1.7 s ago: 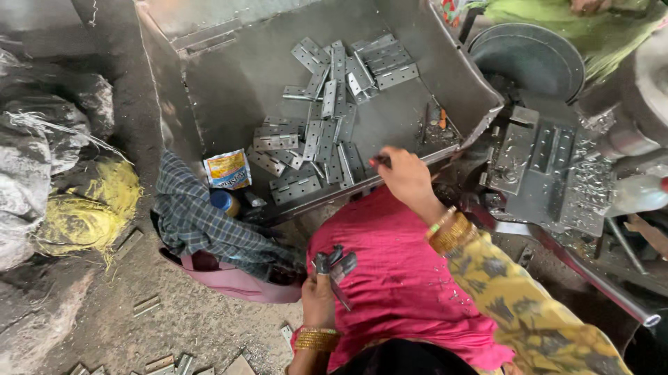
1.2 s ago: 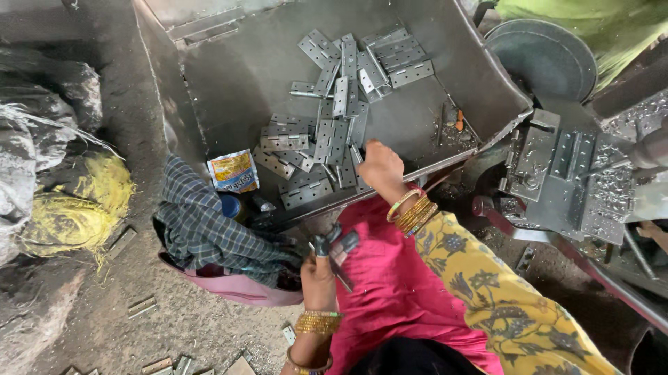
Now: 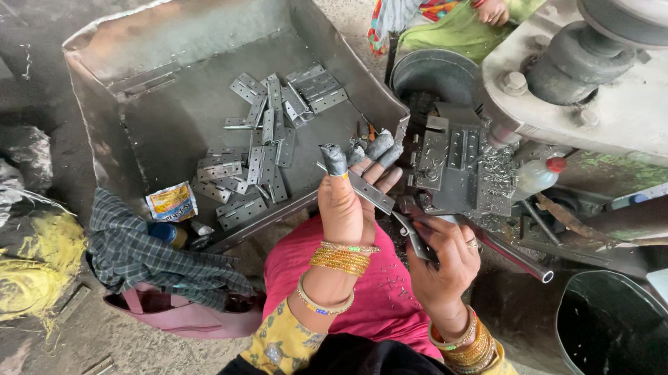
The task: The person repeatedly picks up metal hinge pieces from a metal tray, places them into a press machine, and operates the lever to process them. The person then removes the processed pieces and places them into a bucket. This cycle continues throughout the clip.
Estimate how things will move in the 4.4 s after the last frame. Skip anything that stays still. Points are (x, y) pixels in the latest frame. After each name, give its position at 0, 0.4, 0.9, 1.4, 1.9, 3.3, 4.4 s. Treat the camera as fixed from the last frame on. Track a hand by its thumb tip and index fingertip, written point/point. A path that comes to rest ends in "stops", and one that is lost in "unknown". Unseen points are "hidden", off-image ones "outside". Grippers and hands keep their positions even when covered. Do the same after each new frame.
dark red press lever: (499, 248) (499, 248) (499, 248) (499, 248) (499, 248) (476, 250) (455, 267)
steel hinge: (365, 190) (364, 188) (357, 185) (357, 170) (312, 171) (454, 184) (451, 165)
steel hinge: (415, 235) (419, 236) (412, 234) (414, 215) (366, 191) hidden hidden
left hand: (332, 162)/(363, 161) (344, 161)/(362, 153) (348, 156)/(356, 148) (371, 159)/(385, 151) (318, 165)/(326, 160) (453, 212)/(451, 198) (441, 185)/(436, 180)
right hand: (412, 233)/(421, 228) (419, 225)/(429, 232) (419, 228)/(424, 229) (401, 219)/(410, 216) (365, 179)/(360, 169) (491, 265)/(501, 260) (462, 289)/(475, 294)

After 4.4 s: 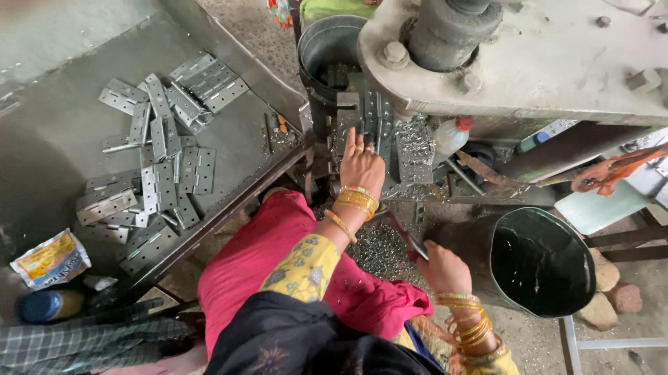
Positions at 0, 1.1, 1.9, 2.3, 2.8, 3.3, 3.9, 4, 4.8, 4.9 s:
dark red press lever: (405, 235) (407, 238) (419, 227) (410, 215) (401, 234) (402, 226) (403, 234) (403, 237) (401, 230) (411, 240)
steel hinge: (380, 138) (385, 118) hidden hidden hidden hidden hidden hidden hidden hidden
steel hinge: hidden hidden (386, 160) (385, 152) (377, 153) (378, 134) (381, 124) (376, 124) (373, 113) (378, 116)
left hand: (374, 160)/(368, 155) (378, 143)/(376, 133) (382, 176)/(379, 169) (380, 172)/(375, 165) (370, 175)/(367, 171) (375, 165)/(370, 165) (378, 152)/(374, 140) (371, 156)/(371, 148) (374, 137)/(373, 127) (356, 148)/(355, 134)
right hand: (412, 257)/(425, 258) (412, 246)/(413, 260) (437, 214)/(442, 211) (427, 210)/(434, 209) (418, 235)/(425, 250) (422, 238)/(426, 259) (414, 241)/(418, 261) (420, 237)/(423, 251) (416, 246)/(416, 261) (429, 249)/(432, 250)

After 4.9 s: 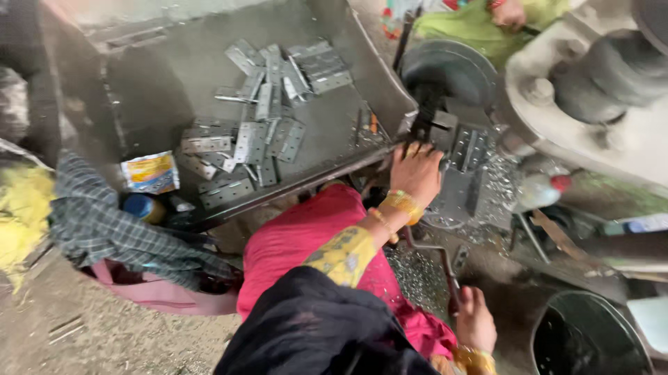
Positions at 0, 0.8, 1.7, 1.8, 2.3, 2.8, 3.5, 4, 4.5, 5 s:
dark red press lever: (449, 273) (463, 254) (466, 258) (464, 257) (446, 261) (442, 266) (447, 258) (443, 269) (439, 267) (479, 244)
steel hinge: hidden (328, 148) (456, 182) (456, 172) (454, 175) (457, 162) (460, 151) (464, 151) (464, 147) hidden
left hand: (432, 166)/(435, 152) (317, 145)/(315, 118) (441, 210)/(437, 207) (448, 198)/(442, 195) (440, 199)/(439, 190) (447, 186)/(446, 174) (437, 180)/(441, 172) (449, 172)/(450, 164) (453, 170)/(454, 158) (450, 217)/(455, 202)
right hand: (466, 288)/(466, 290) (508, 259)/(509, 263) (505, 255)/(505, 259) (497, 259)/(497, 265) (466, 275)/(463, 294) (457, 275)/(458, 285) (463, 278)/(461, 296) (454, 280)/(453, 296) (444, 280)/(441, 301) (513, 237)/(516, 241)

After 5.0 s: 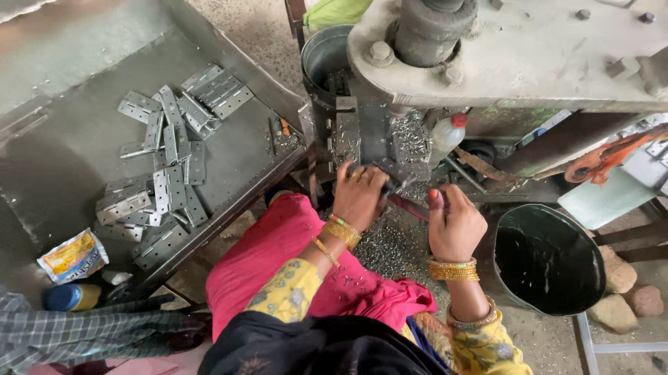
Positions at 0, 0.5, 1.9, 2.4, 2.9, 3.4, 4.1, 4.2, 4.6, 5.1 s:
dark red press lever: (411, 207) (403, 220) (401, 241) (400, 234) (426, 236) (410, 198) (409, 215) stops
steel hinge: (386, 173) (372, 172) (378, 132) (380, 118) (377, 123) stops
bunch of steel hinges: (217, 92) (217, 92) (217, 92) (217, 92) (208, 87) (237, 98) (246, 156) (248, 156) (253, 153) (253, 153)
left hand: (383, 191)/(383, 176) (370, 196)/(368, 185) (377, 158)/(372, 146) (383, 152)/(379, 140) (245, 109)/(221, 97) (265, 118)/(257, 98) (266, 170)/(251, 150) (262, 172)/(250, 158) (245, 157)/(244, 151) (308, 168)/(309, 148)
right hand: (433, 192)/(439, 194) (410, 231)/(427, 230) (413, 244)/(420, 258) (409, 245)/(412, 260) (468, 228)/(466, 222) (442, 191)/(446, 192) (427, 201)/(438, 210) (428, 202)/(436, 206) (427, 204)/(436, 208) (428, 206)/(439, 211)

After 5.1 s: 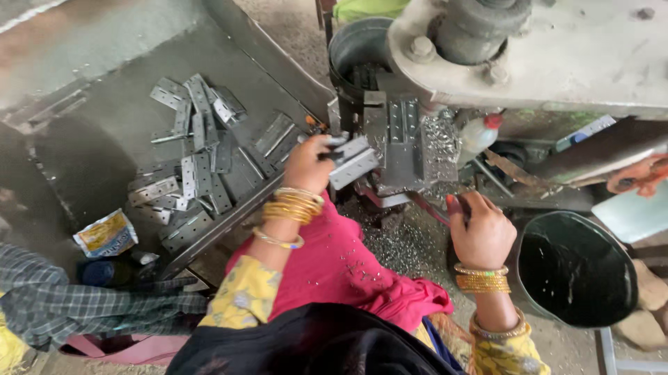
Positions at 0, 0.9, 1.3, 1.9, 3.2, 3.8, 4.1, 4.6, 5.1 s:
dark red press lever: (430, 209) (421, 232) (417, 232) (418, 236) (430, 229) (416, 238) (422, 224) (417, 242) (420, 227)
steel hinge: (352, 162) (399, 142) (396, 134) (394, 118) hidden hidden hidden hidden hidden
steel hinge: hidden hidden hidden hidden (395, 155) (393, 145) (397, 131) (396, 125) (401, 109)
left hand: (327, 160)/(328, 139) (394, 167)/(393, 161) (392, 159)/(390, 154) (393, 146)/(391, 138) (400, 173)/(394, 171) (395, 174)/(389, 166) (394, 167)/(391, 163) (393, 149)/(391, 144) (402, 143)/(396, 130)
right hand: (450, 200)/(461, 206) (441, 243)/(441, 265) (432, 243)/(437, 266) (432, 250)/(438, 259) (456, 219)/(460, 223) (424, 245)/(429, 256) (442, 240)/(446, 258) (430, 243)/(435, 261) (428, 237)/(436, 257)

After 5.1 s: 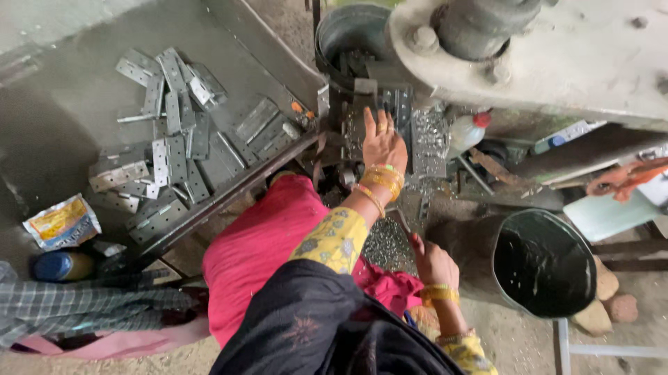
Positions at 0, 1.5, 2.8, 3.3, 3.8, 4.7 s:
dark red press lever: (405, 227) (420, 219) (406, 234) (400, 235) (400, 235) (418, 236)
steel hinge: hidden (251, 122) (384, 155) (385, 138) (389, 126) hidden
left hand: (393, 142)/(387, 129) (248, 125)/(239, 116) (382, 176)/(376, 167) (383, 164)/(378, 158) (384, 151)/(381, 138) (410, 174)/(411, 164)
right hand: (413, 238)/(419, 257) (453, 212)/(455, 215) (424, 240)/(425, 256) (416, 243)/(419, 264) (408, 244)/(411, 264) (439, 232)/(439, 239)

